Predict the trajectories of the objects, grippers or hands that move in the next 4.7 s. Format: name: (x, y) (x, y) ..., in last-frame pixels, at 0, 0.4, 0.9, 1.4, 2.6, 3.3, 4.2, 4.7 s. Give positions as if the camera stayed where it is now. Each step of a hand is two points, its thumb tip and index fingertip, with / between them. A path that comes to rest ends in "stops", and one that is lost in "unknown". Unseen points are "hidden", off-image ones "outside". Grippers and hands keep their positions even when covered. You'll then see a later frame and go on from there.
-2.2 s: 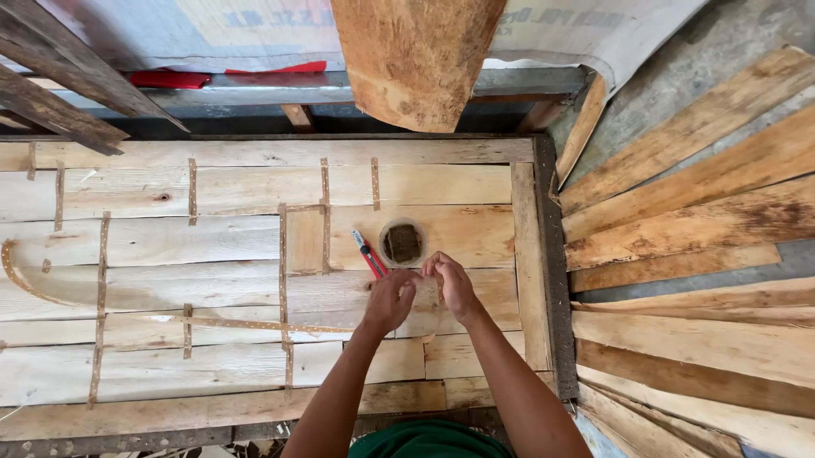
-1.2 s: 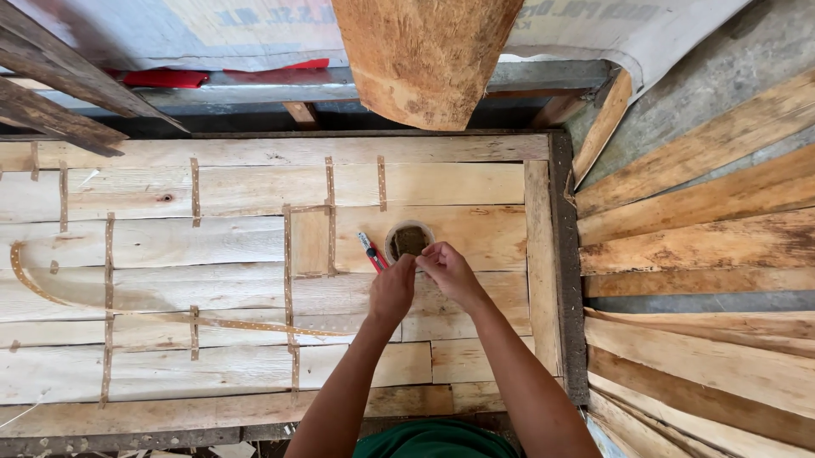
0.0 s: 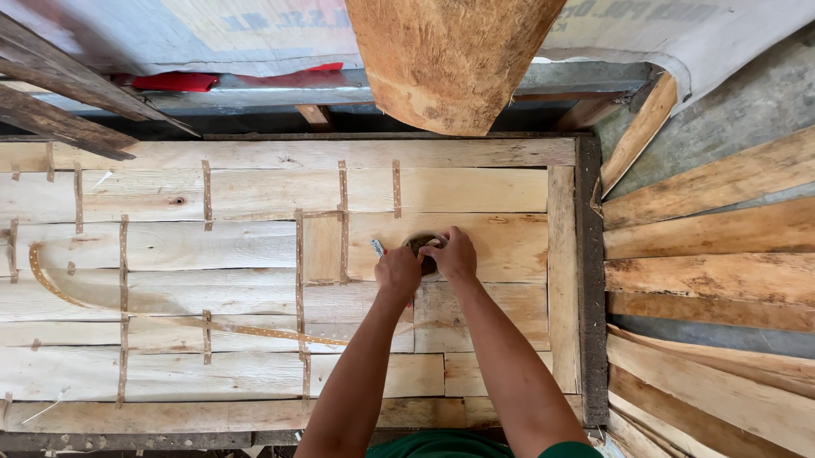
brown perforated paper tape strip: (429, 246) (420, 262) (466, 260) (552, 207) (560, 181) stops
left hand: (420, 257)/(409, 266) (414, 275)/(408, 287) (457, 270)/(452, 280) (542, 229)/(531, 219) (548, 188)/(558, 164) stops
right hand: (420, 250)/(443, 238) (427, 238)/(444, 236) (482, 234)/(481, 235) (560, 189)/(563, 190) (573, 154)/(576, 153) (580, 160)/(587, 146) (580, 189)/(568, 164) (572, 153)/(583, 151)

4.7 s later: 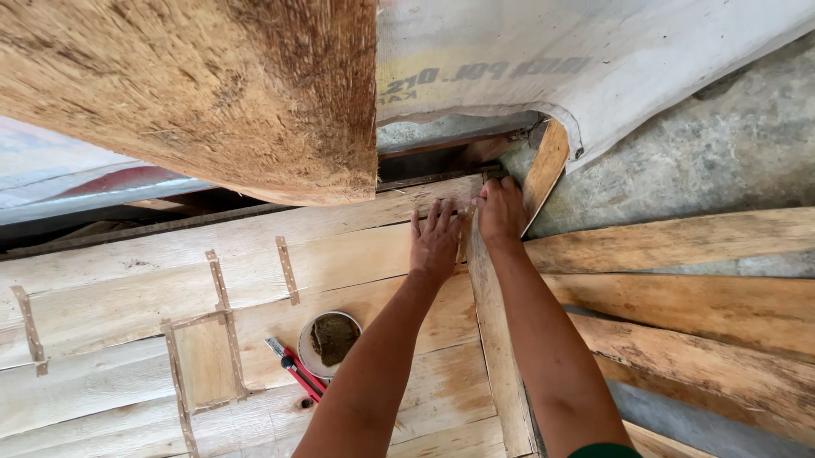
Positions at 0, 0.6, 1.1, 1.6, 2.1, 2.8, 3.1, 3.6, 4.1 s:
brown perforated paper tape strip: (467, 229) (466, 226) (462, 236) (463, 237) (460, 245) (474, 291) (439, 347) (381, 326) (327, 341)
left hand: (456, 241)/(461, 212) (462, 240)/(454, 227) (451, 259)/(448, 255) (457, 258)/(446, 258) (460, 252)/(460, 260) (477, 300)/(472, 300) (450, 291)/(448, 296) (381, 335)/(382, 340) (319, 354)/(309, 366)
right hand: (474, 199)/(484, 196) (471, 214)/(485, 198) (468, 215)/(485, 198) (467, 218)/(484, 199) (467, 219)/(484, 197) (467, 224)/(482, 205) (487, 235)/(476, 204) (405, 293)/(401, 281) (321, 347)/(347, 307)

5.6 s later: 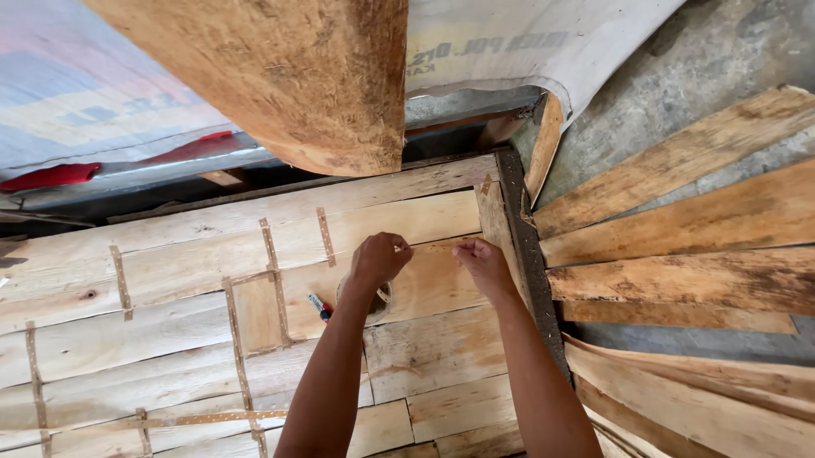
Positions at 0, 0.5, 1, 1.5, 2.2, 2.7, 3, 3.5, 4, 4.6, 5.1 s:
brown perforated paper tape strip: (430, 249) (475, 194) (478, 178) (474, 175) (473, 174) (473, 172) hidden hidden hidden hidden (459, 212)
left hand: (410, 252)/(405, 253) (461, 186)/(451, 187) (465, 168)/(458, 168) (463, 168)/(457, 167) (463, 161)/(457, 163) (460, 160)/(454, 163) (468, 158)/(461, 162) (481, 182)/(475, 180) (456, 186)/(451, 189) (454, 189)/(449, 190) (447, 215)/(450, 215)
right hand: (455, 250)/(455, 249) (492, 199)/(494, 202) (495, 182)/(499, 185) (484, 199)/(495, 178) (473, 200)/(492, 178) (470, 198)/(492, 172) (471, 198)/(488, 170) (469, 202)/(489, 172) (469, 204)/(495, 175) (461, 203)/(483, 173) (478, 232)/(481, 210)

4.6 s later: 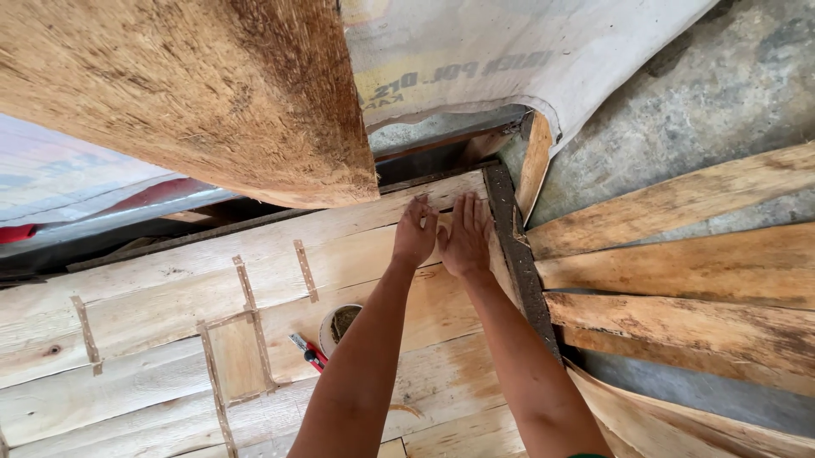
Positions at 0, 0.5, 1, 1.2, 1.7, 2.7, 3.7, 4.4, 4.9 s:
brown perforated paper tape strip: hidden (441, 237) (391, 338) (371, 350) (350, 339) (354, 327) (339, 394) (336, 415) (439, 356)
left hand: (434, 212)/(429, 212) (428, 242)/(432, 241) (383, 349)/(386, 336) (356, 370)/(362, 359) (336, 354)/(331, 351) (347, 344)/(331, 332) (328, 443)/(330, 429) (337, 437)/(337, 422) (443, 400)/(448, 403)
right hand: (444, 226)/(464, 193) (463, 256)/(465, 232) (400, 330)/(400, 331) (387, 329)/(390, 330) (353, 336)/(374, 311) (351, 333)/(365, 316) (342, 327)/(361, 321) (339, 388)/(345, 382) (431, 312)/(436, 308)

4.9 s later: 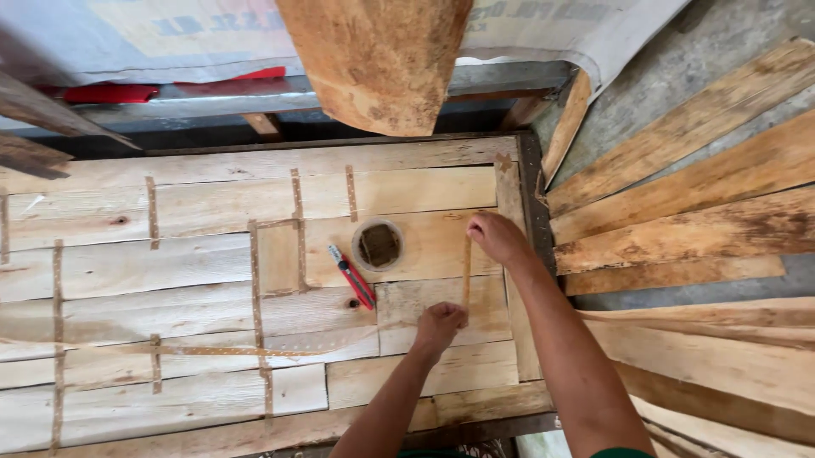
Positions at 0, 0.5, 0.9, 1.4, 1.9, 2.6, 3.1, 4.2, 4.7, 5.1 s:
brown perforated paper tape strip: (466, 272) (508, 229) (513, 231) (511, 222) (506, 203) (498, 187) (500, 194) (503, 198) stops
left hand: (462, 313)/(465, 317) (515, 264)/(505, 281) (506, 276)/(494, 287) (489, 206)/(484, 175) (489, 205)/(484, 175) (489, 204)/(483, 173) (488, 203)/(481, 173) (492, 208)/(485, 177) stops
right hand: (467, 230)/(472, 229) (505, 194)/(509, 194) (508, 187)/(512, 187) (507, 186)/(513, 186) (499, 160)/(503, 158) (497, 154)/(501, 155) (494, 151)/(499, 151) (519, 190)/(502, 159) (518, 198)/(499, 169) (519, 199)/(500, 168)

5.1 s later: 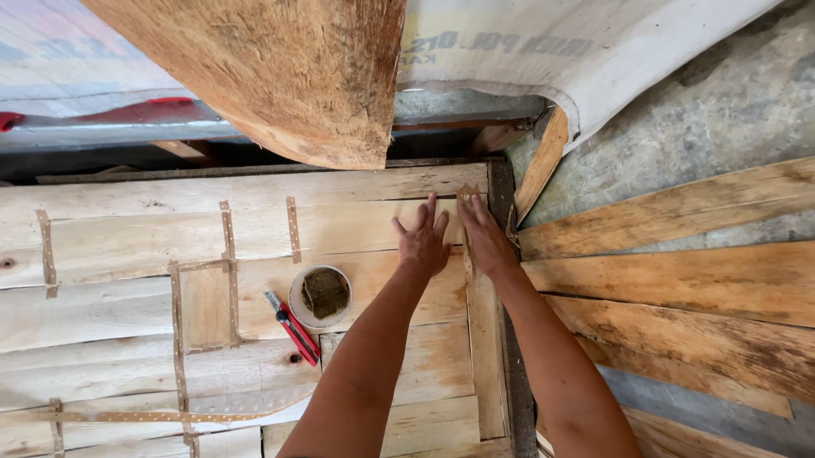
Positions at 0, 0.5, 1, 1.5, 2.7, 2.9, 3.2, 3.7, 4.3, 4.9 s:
right hand: (483, 233)/(461, 198) (481, 239)/(481, 211) (466, 268)/(474, 266) (469, 271)/(474, 274) (459, 219)/(479, 220) (461, 227)/(480, 222) (460, 229)/(480, 224) (459, 230)/(477, 222) (465, 244)/(475, 230) (467, 262)/(473, 234)

